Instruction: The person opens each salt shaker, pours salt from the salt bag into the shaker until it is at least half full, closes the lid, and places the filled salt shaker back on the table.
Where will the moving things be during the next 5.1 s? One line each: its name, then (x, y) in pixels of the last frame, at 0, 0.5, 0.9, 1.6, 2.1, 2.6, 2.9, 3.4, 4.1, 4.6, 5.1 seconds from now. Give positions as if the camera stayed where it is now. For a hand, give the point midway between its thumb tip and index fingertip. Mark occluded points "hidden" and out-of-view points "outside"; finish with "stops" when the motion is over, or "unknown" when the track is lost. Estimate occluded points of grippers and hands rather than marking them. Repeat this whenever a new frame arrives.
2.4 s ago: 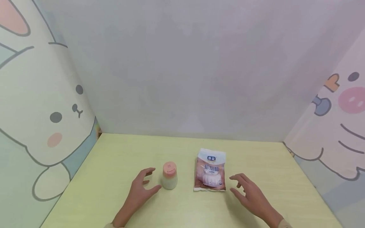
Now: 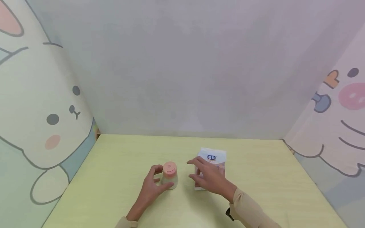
right hand: (188, 172) (175, 173) (168, 176) (162, 174) (162, 173) (162, 173) (163, 173) (163, 174) stops

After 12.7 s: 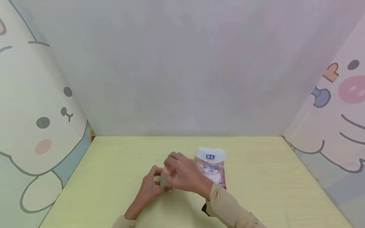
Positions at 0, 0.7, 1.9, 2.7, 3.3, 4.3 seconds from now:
pink salt shaker lid: (170, 170) (177, 174) (201, 181) (216, 185) (229, 190) (237, 195)
right hand: (165, 173) (171, 176) (199, 184) (214, 187) (226, 192) (236, 196)

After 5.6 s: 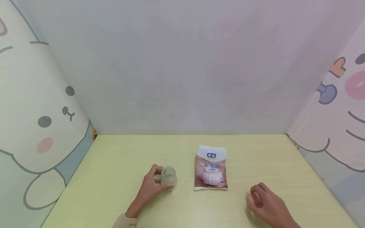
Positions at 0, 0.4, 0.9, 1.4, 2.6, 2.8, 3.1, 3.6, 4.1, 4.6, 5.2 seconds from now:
pink salt shaker lid: (254, 199) (256, 200) (258, 202) (260, 202) hidden hidden hidden hidden hidden (264, 203) (264, 203)
left hand: (168, 180) (168, 180) (168, 180) (169, 179) (172, 165) (175, 164) (177, 163) (184, 161) (193, 158) (196, 154) (199, 155)
right hand: (252, 200) (255, 202) (257, 201) (257, 201) (251, 196) (249, 194) (246, 192) (241, 192) (237, 191) (228, 192) (224, 188)

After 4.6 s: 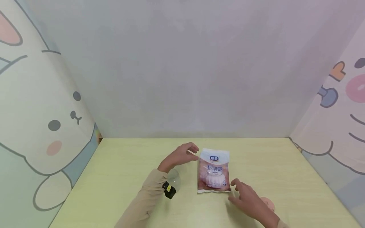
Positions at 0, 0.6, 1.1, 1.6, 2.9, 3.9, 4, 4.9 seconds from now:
left hand: (199, 157) (202, 157) (203, 153) (204, 151) (214, 157) (218, 163) (218, 163) (213, 159)
right hand: (231, 195) (227, 190) (227, 186) (227, 184) (227, 193) (230, 194) (228, 194) (225, 189)

